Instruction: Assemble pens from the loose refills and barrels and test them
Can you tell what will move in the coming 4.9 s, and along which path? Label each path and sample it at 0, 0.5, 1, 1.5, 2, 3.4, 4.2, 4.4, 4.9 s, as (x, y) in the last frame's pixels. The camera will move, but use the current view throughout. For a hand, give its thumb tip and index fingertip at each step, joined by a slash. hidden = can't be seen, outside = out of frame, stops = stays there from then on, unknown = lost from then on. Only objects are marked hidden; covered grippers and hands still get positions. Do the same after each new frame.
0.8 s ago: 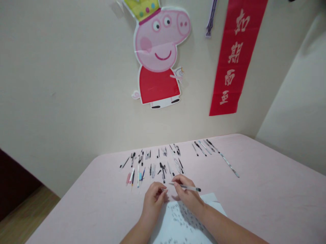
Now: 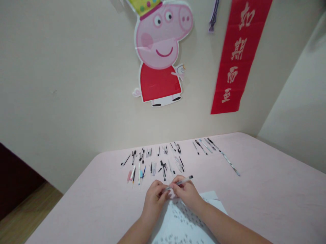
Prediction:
clear pen with black end: (179, 182) (179, 184) (180, 183) (180, 182) (180, 183) (176, 185) (221, 159) (221, 158) (224, 161)
left hand: (167, 192)/(171, 192) (167, 194)/(172, 194) (170, 194)/(174, 196) (172, 195)/(176, 196) (172, 195)/(177, 198) (166, 186)/(165, 179) (167, 184)/(167, 188) stops
right hand: (169, 185)/(173, 188) (169, 186)/(173, 190) (170, 188)/(173, 192) (172, 189)/(174, 192) (172, 190)/(175, 192) (179, 185)/(179, 188) (222, 161)/(223, 164) (223, 162)/(224, 164) (230, 161)/(229, 160)

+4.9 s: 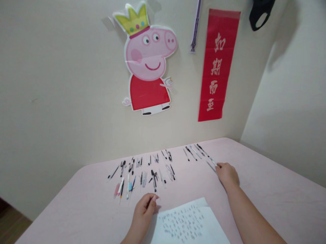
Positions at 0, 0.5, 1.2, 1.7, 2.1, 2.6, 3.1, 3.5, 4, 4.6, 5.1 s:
left hand: (157, 197)/(158, 201) (157, 197)/(158, 201) (161, 208)/(165, 213) (161, 208)/(165, 213) (161, 209)/(164, 214) (161, 210)/(164, 214) (161, 209)/(164, 213) (160, 207)/(164, 210) (160, 207)/(164, 211) (159, 208)/(163, 210) (159, 206)/(163, 208)
right hand: (217, 166)/(217, 165) (219, 167)/(217, 165) (195, 171)/(191, 170) (194, 172)/(193, 167) (174, 179)/(173, 177) (170, 179)/(172, 178) (173, 174)/(172, 174) (174, 174)/(173, 175) (175, 174)/(174, 175) (175, 173)/(175, 175) (171, 172)/(172, 173)

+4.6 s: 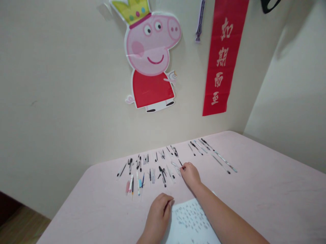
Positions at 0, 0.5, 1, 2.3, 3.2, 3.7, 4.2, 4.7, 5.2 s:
left hand: (171, 202)/(175, 204) (171, 200)/(174, 202) (167, 197)/(171, 196) (167, 193)/(165, 193) stops
right hand: (182, 168)/(182, 170) (179, 168)/(179, 168) (180, 168)/(180, 169) (182, 175)/(179, 175) (170, 183)/(170, 184) (169, 184)/(169, 184) (168, 185)/(169, 186) stops

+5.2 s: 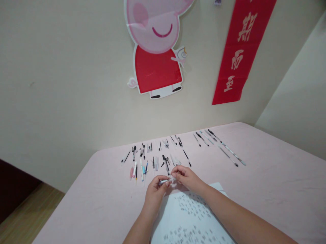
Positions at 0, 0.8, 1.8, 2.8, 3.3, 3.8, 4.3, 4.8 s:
right hand: (172, 174)/(173, 177) (191, 160)/(187, 159) (183, 168)/(182, 168) (175, 175)/(175, 171) (174, 176)/(173, 172) (173, 176)/(173, 174) (188, 160)/(186, 160) (188, 163)/(182, 158)

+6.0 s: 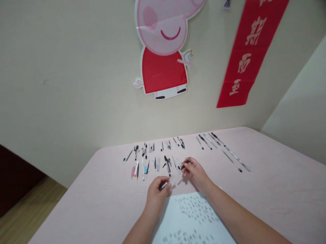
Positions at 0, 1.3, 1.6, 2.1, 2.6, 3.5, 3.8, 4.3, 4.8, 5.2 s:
black ink refill: (184, 165) (174, 176) (173, 177) (173, 174) stops
right hand: (184, 163)/(185, 163) (176, 173)/(174, 174) (176, 172)/(175, 174) (183, 169)/(180, 168) (186, 167)/(180, 163) (184, 167)/(181, 166) (186, 166)/(183, 168) (186, 163)/(184, 163) (183, 166)/(181, 165) (182, 166)/(180, 166)

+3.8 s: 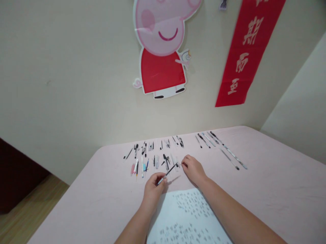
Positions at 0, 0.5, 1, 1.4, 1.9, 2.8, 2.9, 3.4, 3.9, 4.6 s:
right hand: (184, 164)/(181, 166) (184, 161)/(182, 160) (181, 163)/(179, 163) (180, 163)/(178, 163) (178, 164)/(175, 165) (182, 166)/(180, 165) (184, 166)/(182, 166) (187, 165)/(184, 165) (187, 156)/(184, 157) (185, 158)/(182, 159)

